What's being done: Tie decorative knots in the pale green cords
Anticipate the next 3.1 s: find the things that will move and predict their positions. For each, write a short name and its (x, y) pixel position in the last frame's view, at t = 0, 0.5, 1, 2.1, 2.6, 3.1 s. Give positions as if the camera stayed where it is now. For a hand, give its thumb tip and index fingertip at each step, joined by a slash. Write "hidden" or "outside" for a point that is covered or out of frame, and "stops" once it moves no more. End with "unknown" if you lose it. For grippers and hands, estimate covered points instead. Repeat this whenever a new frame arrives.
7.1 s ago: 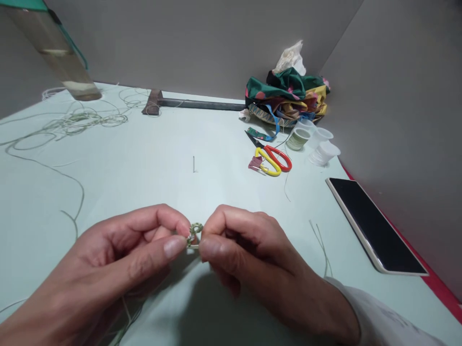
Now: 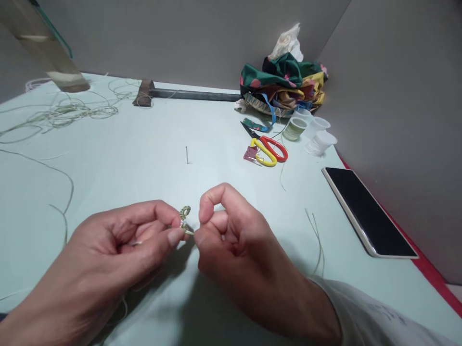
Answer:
knotted pale green cords: (185, 221) (188, 219) (185, 173) (189, 161) (187, 167) (186, 165)
left hand: (174, 234)/(167, 247) (184, 229)/(189, 246) unknown
right hand: (194, 249)/(201, 226) (177, 222)/(194, 221) (179, 163)/(188, 172) unknown

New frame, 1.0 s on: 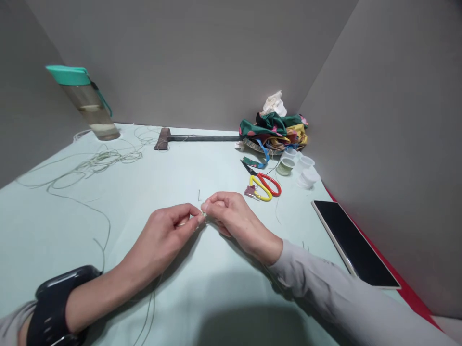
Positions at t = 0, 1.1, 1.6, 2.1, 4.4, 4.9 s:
knotted pale green cords: (203, 215) (202, 199) (200, 204) (199, 203) (198, 217) (198, 209)

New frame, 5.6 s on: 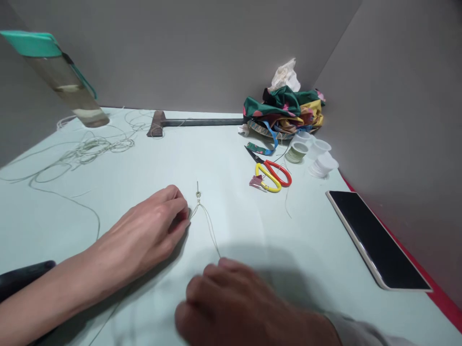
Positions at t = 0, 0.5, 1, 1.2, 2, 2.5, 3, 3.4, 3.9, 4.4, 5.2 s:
left hand: (191, 216)/(179, 231) (190, 215)/(182, 227) (191, 209)/(186, 218) (191, 204)/(185, 220) (191, 204)/(185, 221) (187, 202)/(186, 220) (188, 207)/(183, 224) (186, 207)/(180, 224) (186, 207)/(180, 223) (186, 206)/(179, 225) (192, 205)/(179, 221)
right hand: (187, 304)/(195, 323) (210, 230)/(204, 234) (205, 219)/(210, 222) (210, 217)/(212, 227) (194, 206)/(179, 208) (193, 211)/(185, 210) (206, 230)/(199, 240) (189, 217)/(177, 222) (190, 215)/(180, 217) (188, 220)/(180, 217) (197, 211)/(191, 216)

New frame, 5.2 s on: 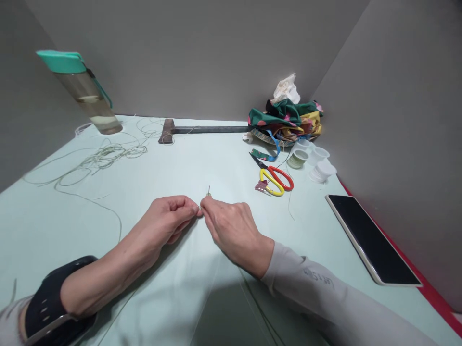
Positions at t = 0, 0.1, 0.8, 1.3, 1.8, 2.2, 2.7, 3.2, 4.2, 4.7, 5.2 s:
knotted pale green cords: (206, 200) (204, 205) (206, 203) (207, 203) (208, 201) (208, 200) (207, 199) (207, 200) (206, 203) (195, 210) (196, 211)
right hand: (208, 213)/(203, 217) (206, 210)/(202, 216) (202, 208)/(200, 213) (225, 242)/(230, 253) (233, 219)/(228, 217) (211, 216)/(217, 224) (223, 209)/(221, 217) (227, 196)/(224, 204) (210, 237)/(203, 246) (194, 201)/(192, 208) (200, 210)/(198, 216)

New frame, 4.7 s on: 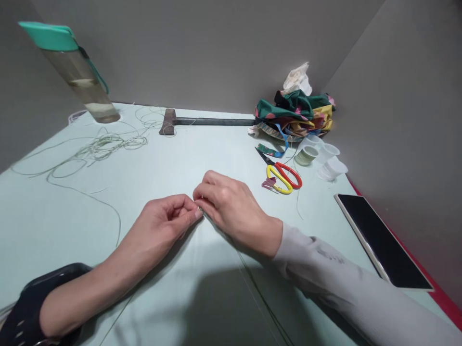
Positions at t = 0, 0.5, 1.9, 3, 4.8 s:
knotted pale green cords: (199, 207) (201, 208) (211, 200) (210, 197) (213, 202)
right hand: (199, 197)/(196, 205) (205, 207)/(202, 213) (274, 275)/(285, 284) (220, 207)/(220, 215) outside

